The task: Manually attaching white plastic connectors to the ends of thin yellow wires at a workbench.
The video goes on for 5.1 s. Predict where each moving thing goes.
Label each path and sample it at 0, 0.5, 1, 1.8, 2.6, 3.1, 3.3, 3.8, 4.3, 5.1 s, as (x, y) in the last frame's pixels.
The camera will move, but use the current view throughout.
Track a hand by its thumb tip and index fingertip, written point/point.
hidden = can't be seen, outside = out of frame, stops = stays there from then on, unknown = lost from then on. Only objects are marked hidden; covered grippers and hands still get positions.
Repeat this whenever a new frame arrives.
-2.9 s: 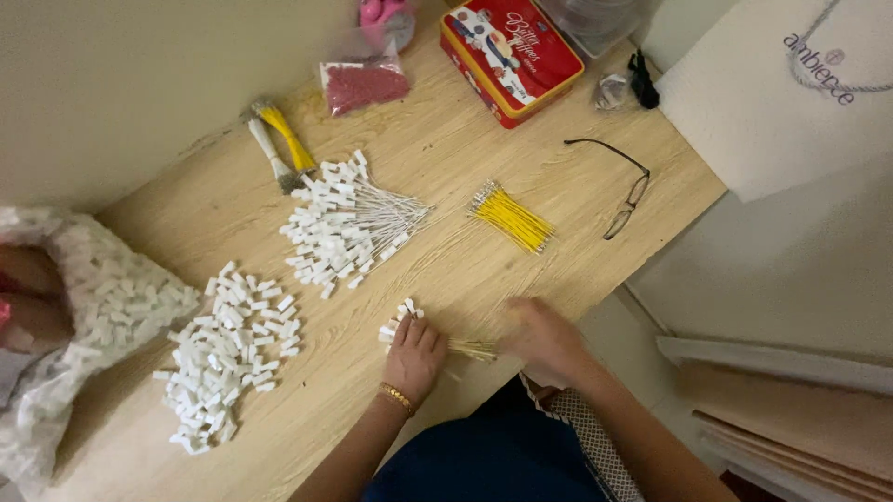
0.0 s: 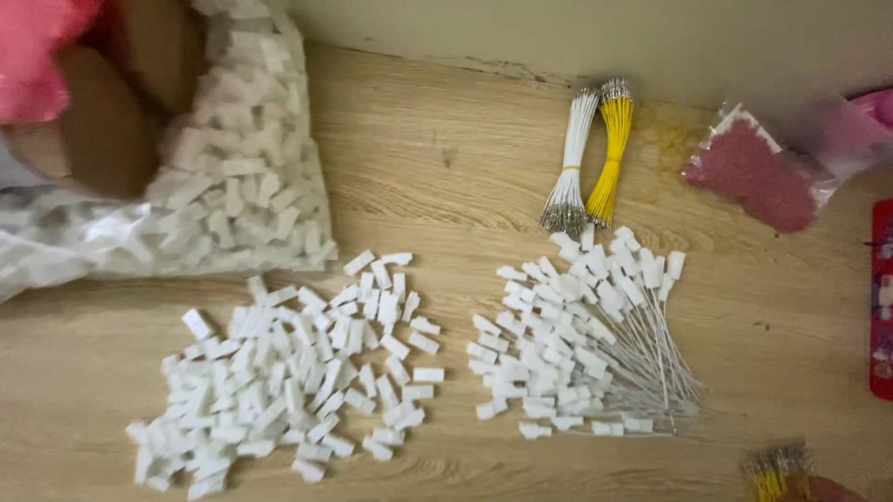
small bunch of yellow wires: hidden hidden (701, 472) (565, 383) (465, 360) (355, 372) (348, 379) (364, 371) (396, 380) (377, 376)
white connector with wire: hidden hidden hidden hidden (368, 333) (300, 394) (308, 392) (335, 388) (354, 390) (365, 384)

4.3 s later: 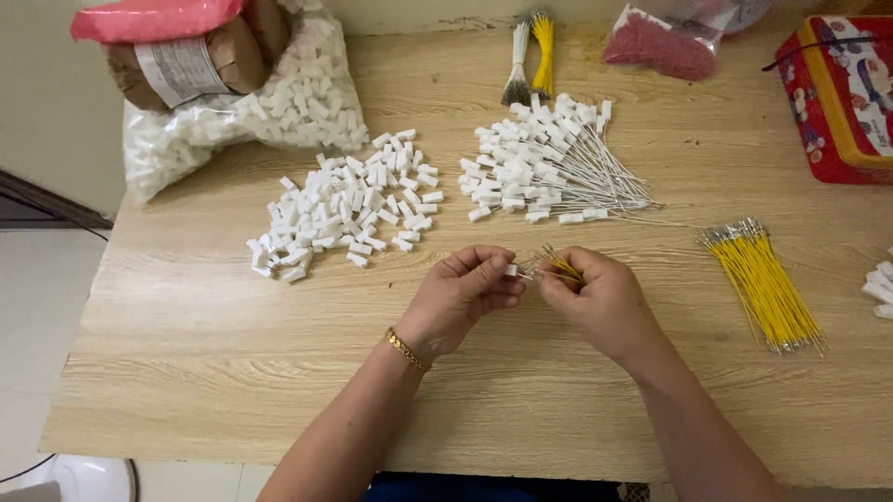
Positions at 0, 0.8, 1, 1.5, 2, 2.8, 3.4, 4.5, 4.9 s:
small bunch of yellow wires: (564, 269) (542, 261) (613, 241) (660, 231) (609, 243) (573, 259) (576, 257) (592, 249) (686, 215)
white connector with wire: (512, 271) (523, 268) (519, 272) (511, 283) (502, 294) stops
white connector with wire: (571, 218) (571, 218) (571, 218) (554, 232) (538, 246) (515, 259) (514, 258) (522, 265) (519, 270)
left hand: (501, 257)/(508, 258) (513, 266)/(513, 261) (515, 281)/(513, 274) (569, 224)/(565, 212) (540, 261)/(534, 239) (507, 264)/(510, 247) (506, 262)/(509, 245) (521, 278)/(523, 263) (585, 241)/(586, 222)
right hand: (539, 285)/(541, 285) (538, 269)/(537, 273) (599, 233)/(590, 236) (650, 216)/(650, 217) (576, 250)/(581, 249) (553, 257)/(558, 279) (554, 255)/(557, 279) (581, 245)/(571, 256) (677, 201)/(681, 196)

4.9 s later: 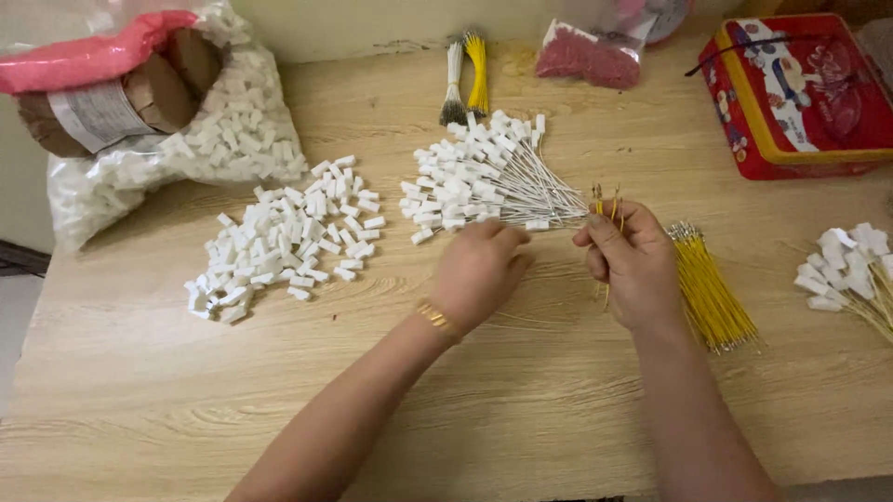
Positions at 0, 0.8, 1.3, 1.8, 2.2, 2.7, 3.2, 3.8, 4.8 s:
small bunch of yellow wires: (608, 230) (543, 258) (500, 280) (494, 286) (496, 283) (516, 267) (558, 249) (558, 244) (493, 269)
white connector with wire: (537, 223) (473, 264) (441, 289) (449, 292) (457, 294) (446, 294) (452, 299) stops
left hand: (524, 261)/(523, 242) (481, 275)/(482, 258) (444, 291)/(445, 275) (448, 292)/(451, 277) (456, 290)/(458, 278) (458, 303)/(461, 292) (471, 217)/(475, 204) (455, 201)/(457, 185) (442, 276)/(444, 256)
right hand: (598, 218)/(601, 213) (521, 259)/(521, 253) (480, 294)/(483, 283) (482, 295)/(475, 287) (482, 293)/(483, 291) (510, 263)/(500, 270) (548, 235)/(544, 238) (537, 244)/(537, 243) (475, 280)/(478, 276)

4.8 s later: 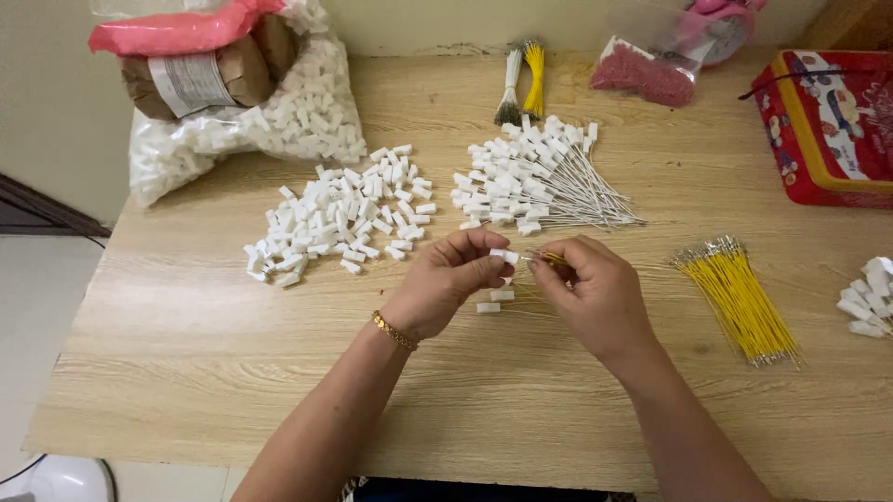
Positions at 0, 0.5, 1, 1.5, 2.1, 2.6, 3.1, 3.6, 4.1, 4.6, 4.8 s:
small bunch of yellow wires: (553, 258) (554, 257) (549, 263) (545, 263) (579, 256) (619, 239) (588, 250) (560, 264) (570, 269) (557, 269) (560, 267)
white connector with wire: (505, 257) (517, 259) (515, 257) (517, 267) (507, 267) (515, 278) stops
white connector with wire: hidden hidden hidden hidden hidden hidden (512, 228) (517, 263) (518, 263) (529, 274) (530, 275)
left hand: (501, 261)/(502, 243) (511, 263)/(514, 247) (510, 260)/(514, 247) (515, 269)/(516, 255) (502, 275)/(509, 265) (505, 222)/(503, 208) (513, 237)/(510, 222) (508, 264)/(514, 253) (507, 259)/(514, 251) (522, 267)/(525, 261) (524, 271)/(527, 266)
right hand: (534, 267)/(537, 264) (545, 265)/(542, 263) (535, 273)/(534, 273) (541, 272)/(543, 272) (576, 251)/(566, 257) (598, 241)/(602, 234) (562, 253)/(561, 246) (549, 272)/(549, 267) (555, 278)/(549, 276) (548, 279)/(551, 286) (552, 281)/(550, 285)

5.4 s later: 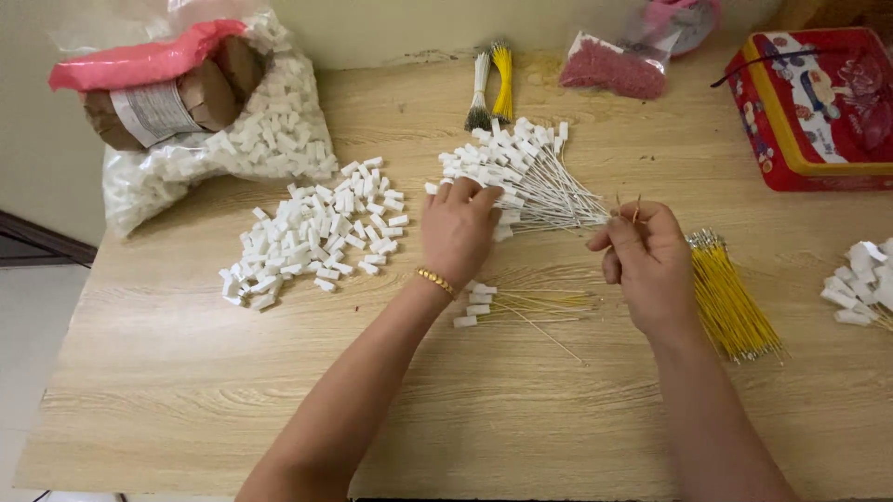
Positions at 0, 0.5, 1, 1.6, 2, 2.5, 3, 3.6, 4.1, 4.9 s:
small bunch of yellow wires: (627, 218) (593, 228) (585, 230) (574, 227) (537, 235) (523, 239) (532, 246) (525, 260) (587, 214) (590, 227)
white connector with wire: hidden hidden hidden (486, 197) (480, 241) (476, 246) (488, 253) (501, 261) (483, 265) (477, 271)
left hand: (494, 213)/(497, 193) (490, 199)/(483, 183) (492, 197)/(491, 189) (501, 203)/(500, 189) (474, 232)/(484, 223) (471, 237)/(479, 228) (481, 242)/(489, 235) (493, 253)/(497, 247) (487, 265)/(487, 258) (509, 192)/(513, 183)
right hand: (617, 218)/(618, 215) (591, 228)/(586, 225) (577, 232)/(572, 224) (553, 237)/(551, 232) (520, 244)/(521, 239) (514, 246)/(508, 248) (522, 252)/(521, 253) (520, 265)/(519, 270) (583, 214)/(577, 213) (574, 234)/(567, 230)

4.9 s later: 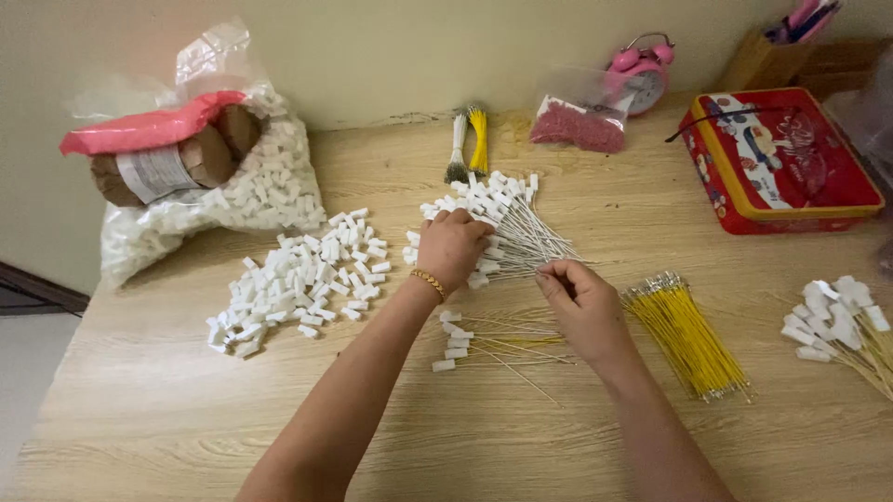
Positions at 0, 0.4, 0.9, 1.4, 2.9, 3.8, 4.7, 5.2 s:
small bunch of yellow wires: (555, 275) (563, 280) (531, 277) (507, 295) hidden hidden hidden hidden
white connector with wire: hidden (482, 232) (469, 243) (467, 285) (494, 299) hidden (433, 349) (433, 349)
small bunch of yellow wires: hidden hidden hidden hidden hidden (690, 297) (744, 267) (747, 277)
left hand: (485, 242)/(488, 233) (482, 240)/(485, 229) (458, 246)/(467, 236) (447, 279)/(460, 271) (475, 306)/(480, 299) (501, 386)/(498, 324) (477, 260)/(480, 246) (493, 250)/(493, 233)
right hand: (541, 282)/(535, 278) (542, 280)/(542, 273) (515, 278)/(513, 275) (498, 297)/(495, 294) (516, 302)/(512, 301) (686, 293)/(700, 300) (745, 281)/(748, 282) (731, 280)/(736, 272)

